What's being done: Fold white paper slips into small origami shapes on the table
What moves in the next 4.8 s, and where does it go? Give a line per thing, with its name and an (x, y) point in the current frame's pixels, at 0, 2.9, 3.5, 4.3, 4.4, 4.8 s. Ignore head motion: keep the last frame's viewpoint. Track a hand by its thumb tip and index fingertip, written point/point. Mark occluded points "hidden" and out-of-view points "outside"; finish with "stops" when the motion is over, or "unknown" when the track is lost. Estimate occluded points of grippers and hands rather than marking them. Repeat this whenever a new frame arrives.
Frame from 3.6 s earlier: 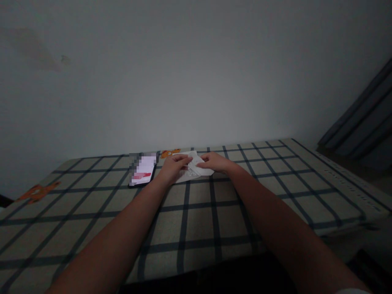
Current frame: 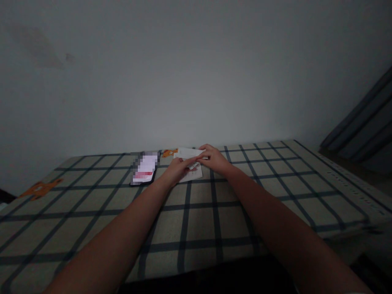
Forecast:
folded white paper slip: (192, 156) (183, 152) (190, 154) (193, 158) stops
left hand: (195, 160)/(198, 157) (183, 151)/(185, 152) (188, 154)/(190, 153) (194, 160)/(193, 155) (194, 160)/(194, 157) (192, 156)/(190, 151)
right hand: (198, 161)/(196, 160) (207, 147)/(202, 152) (202, 152)/(203, 157) (200, 155)/(200, 157) (199, 157)/(200, 158) (202, 153)/(204, 156)

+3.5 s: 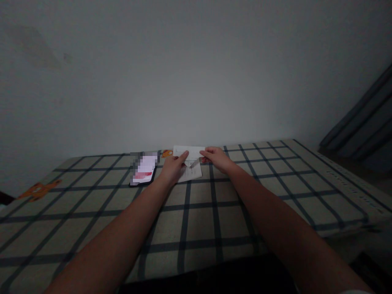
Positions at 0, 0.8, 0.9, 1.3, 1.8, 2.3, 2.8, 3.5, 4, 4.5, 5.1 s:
left hand: (188, 154)/(190, 153) (193, 159)/(192, 155) (193, 160)/(193, 157) (191, 156)/(190, 151) (186, 152)/(187, 151) (191, 156)/(191, 152) (193, 160)/(193, 157) (186, 154)/(184, 152) (180, 151)/(182, 152) (185, 152)/(184, 151) (187, 154)/(187, 151)
right hand: (201, 152)/(202, 157) (200, 155)/(200, 157) (199, 156)/(199, 158) (201, 153)/(204, 156) (203, 153)/(203, 155) (202, 153)/(203, 154) (198, 158)/(198, 159) (202, 154)/(202, 157) (204, 152)/(204, 156) (209, 148)/(207, 150) (210, 150)/(209, 148)

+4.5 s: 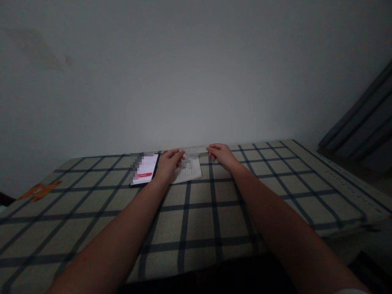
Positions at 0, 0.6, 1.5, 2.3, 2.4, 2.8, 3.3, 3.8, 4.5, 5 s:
folded white paper slip: (194, 150) (196, 150) (195, 150) (195, 165) (195, 165) (195, 166) (194, 161) (195, 160) (193, 163) (190, 159)
left hand: (184, 153)/(184, 151) (186, 155)/(187, 151) (186, 154)/(186, 156) (197, 165)/(196, 164) (197, 165)/(196, 166) (197, 166)/(198, 168) (195, 162)/(195, 162) (196, 161)/(197, 161) (193, 161)/(193, 162) (188, 154)/(188, 156)
right hand: (208, 149)/(207, 150) (210, 151)/(209, 148) (209, 148)/(209, 149) (202, 155)/(205, 155) (202, 155)/(204, 155) (200, 154)/(199, 148) (198, 156)/(198, 160) (198, 158)/(198, 160) (197, 162)/(197, 164) (199, 160)/(198, 163)

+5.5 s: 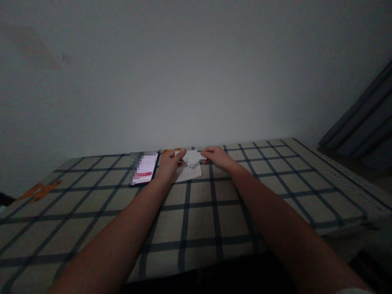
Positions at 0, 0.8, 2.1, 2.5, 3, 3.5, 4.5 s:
folded white paper slip: (192, 158) (200, 156) (195, 160) (198, 161) (198, 160) (197, 161) (193, 155)
left hand: (186, 151)/(186, 154) (191, 157)/(194, 160) (193, 159)/(195, 162) (197, 163)/(200, 160) (195, 161)/(195, 159) (191, 161)/(194, 156) (189, 156)/(190, 153)
right hand: (202, 154)/(201, 158) (209, 146)/(210, 150) (201, 154)/(198, 148) (202, 153)/(202, 156) (204, 149)/(205, 155) (205, 154)/(202, 153) (204, 151)/(201, 149)

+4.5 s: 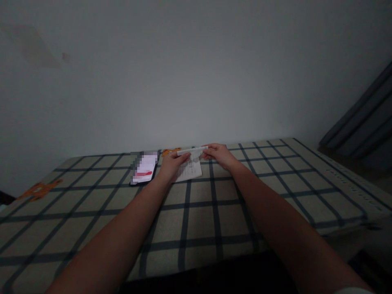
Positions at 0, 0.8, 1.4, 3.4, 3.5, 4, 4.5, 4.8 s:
right hand: (204, 151)/(201, 149) (204, 151)/(204, 154) (201, 154)/(199, 153) (198, 155)/(198, 158) (198, 156)/(198, 158) (197, 157)/(197, 159) (196, 162)/(197, 162) (196, 163)/(196, 162)

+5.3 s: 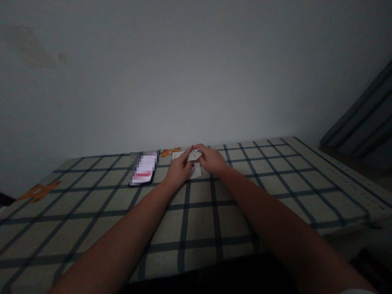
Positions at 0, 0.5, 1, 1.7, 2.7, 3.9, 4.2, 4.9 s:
left hand: (191, 163)/(194, 149) (188, 151)/(194, 153) (192, 154)/(196, 156) (189, 153)/(193, 152) (192, 156)/(193, 158) (192, 156)/(194, 159) (194, 157)/(197, 161) (194, 157)/(199, 159)
right hand: (199, 157)/(193, 150) (197, 162)/(190, 156) (198, 160)/(194, 156) (202, 152)/(196, 149) (197, 155)/(196, 157) (197, 153)/(199, 158) (196, 158)/(195, 156) (196, 158)/(195, 153)

